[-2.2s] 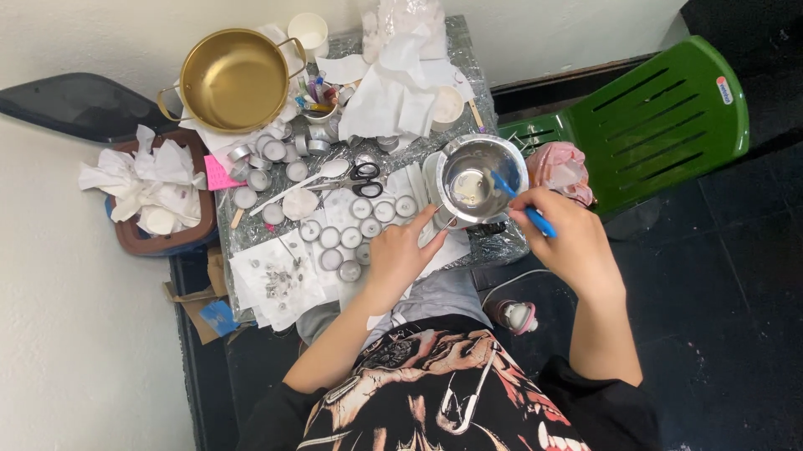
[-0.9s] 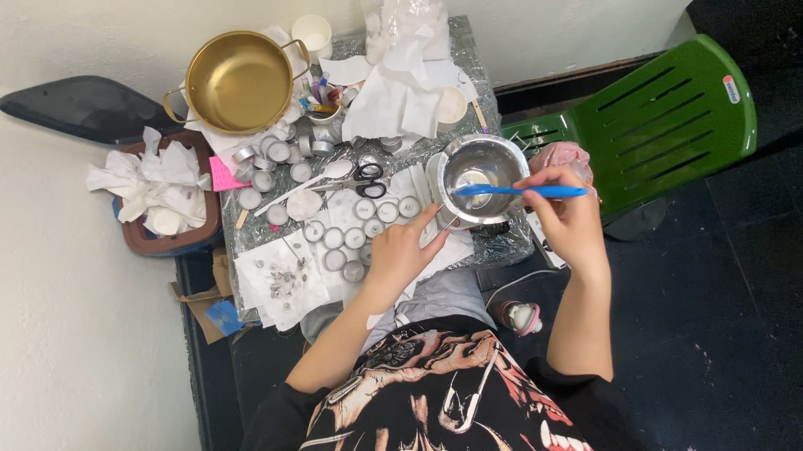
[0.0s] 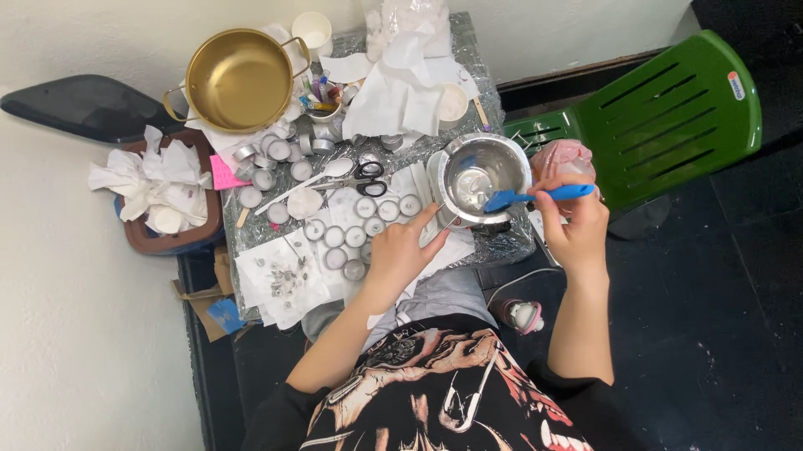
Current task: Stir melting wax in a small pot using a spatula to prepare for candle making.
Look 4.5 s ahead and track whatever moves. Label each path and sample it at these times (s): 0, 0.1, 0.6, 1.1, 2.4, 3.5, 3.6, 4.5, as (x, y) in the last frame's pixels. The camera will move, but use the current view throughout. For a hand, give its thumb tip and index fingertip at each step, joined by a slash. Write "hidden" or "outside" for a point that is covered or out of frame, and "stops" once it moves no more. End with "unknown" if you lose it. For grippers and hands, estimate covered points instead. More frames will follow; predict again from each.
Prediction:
blue silicone spatula: (537, 197) (545, 198) (521, 168) (504, 164) (519, 153) (518, 157) (508, 159) (525, 182)
right hand: (541, 191)/(552, 186) (549, 191)/(559, 186) (519, 159)/(533, 154) (495, 156)/(510, 150) (516, 132)/(535, 134) (513, 137)/(531, 142) (506, 140)/(525, 144) (531, 169)/(533, 159)

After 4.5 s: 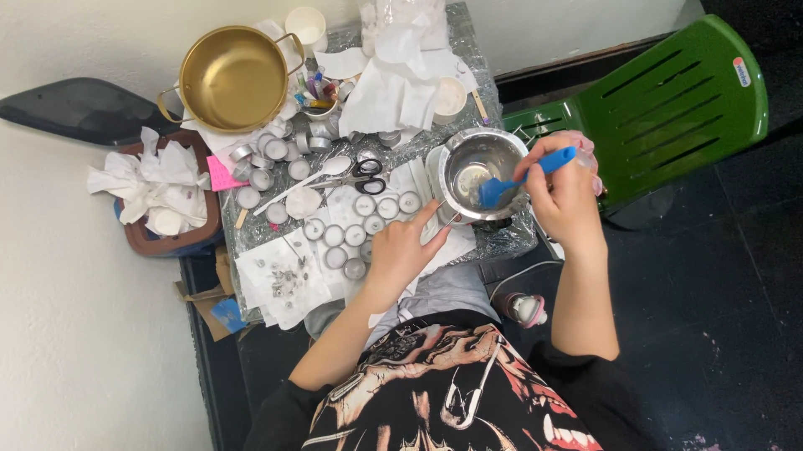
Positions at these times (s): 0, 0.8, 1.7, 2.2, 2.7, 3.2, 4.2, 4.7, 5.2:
blue silicone spatula: (527, 178) (529, 174) (514, 179) (525, 184) (534, 186) (541, 186) (528, 181) (535, 165) (513, 168)
right hand: (533, 164)/(535, 155) (530, 164)/(533, 163) (529, 167)/(533, 163) (534, 170)/(537, 167) (542, 170)/(542, 169) (544, 169)/(545, 169) (531, 178)/(537, 176) (548, 181)/(538, 165) (513, 178)/(514, 166)

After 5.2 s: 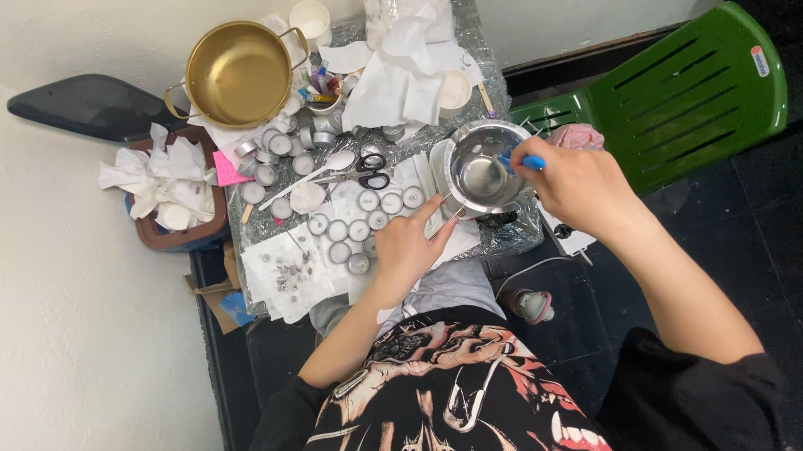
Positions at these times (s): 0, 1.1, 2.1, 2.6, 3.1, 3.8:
blue silicone spatula: (521, 163) (531, 193) (554, 155) (532, 149) (553, 164) (542, 176)
right hand: (520, 174)/(522, 161) (550, 175)/(549, 184) (570, 135)/(574, 143) (549, 147)/(549, 139) (563, 147)/(559, 155) (549, 171)/(547, 174)

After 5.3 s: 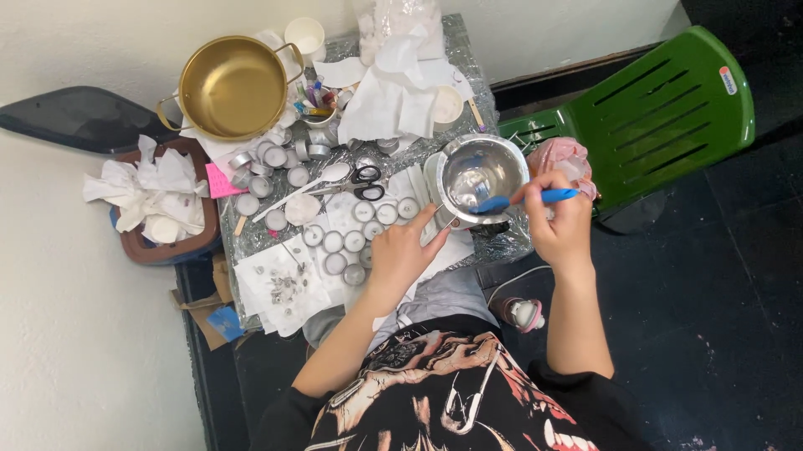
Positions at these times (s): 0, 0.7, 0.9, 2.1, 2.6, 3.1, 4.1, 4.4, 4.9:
blue silicone spatula: (524, 199) (522, 185) (509, 185) (554, 207) (558, 206) (523, 180) (501, 183) (535, 173) (528, 187)
right hand: (529, 184)/(527, 190) (524, 177)/(522, 185) (520, 174)/(521, 182) (571, 223)/(576, 213) (574, 218)/(579, 211) (526, 191)/(523, 178) (515, 173)/(509, 173) (557, 161)/(549, 164) (541, 199)/(547, 187)

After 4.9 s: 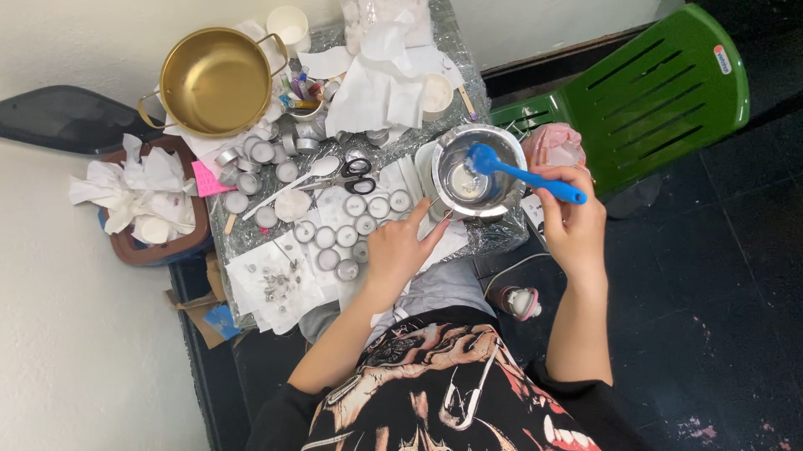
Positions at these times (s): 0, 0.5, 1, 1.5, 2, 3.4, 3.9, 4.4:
blue silicone spatula: (526, 177) (522, 183) (519, 193) (514, 203) (511, 197) (506, 182) (506, 192) (519, 201)
right hand: (539, 189)/(545, 176) (546, 198)/(544, 189) (553, 210)/(546, 204) (547, 201)/(539, 206) (548, 175)/(538, 201) (542, 165)/(534, 192) (543, 173)/(535, 199) (553, 181)/(549, 206)

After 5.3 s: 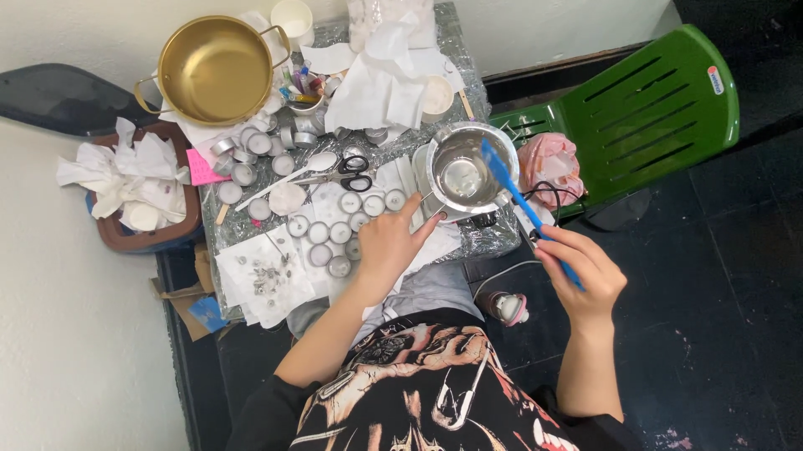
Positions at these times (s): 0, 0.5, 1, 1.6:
left hand: (438, 217)/(417, 195) (440, 219)/(419, 196) (448, 245)/(444, 235) (443, 253)/(436, 244)
right hand: (534, 246)/(544, 239) (551, 244)/(557, 241) (589, 233)/(573, 233) (584, 229)/(581, 220)

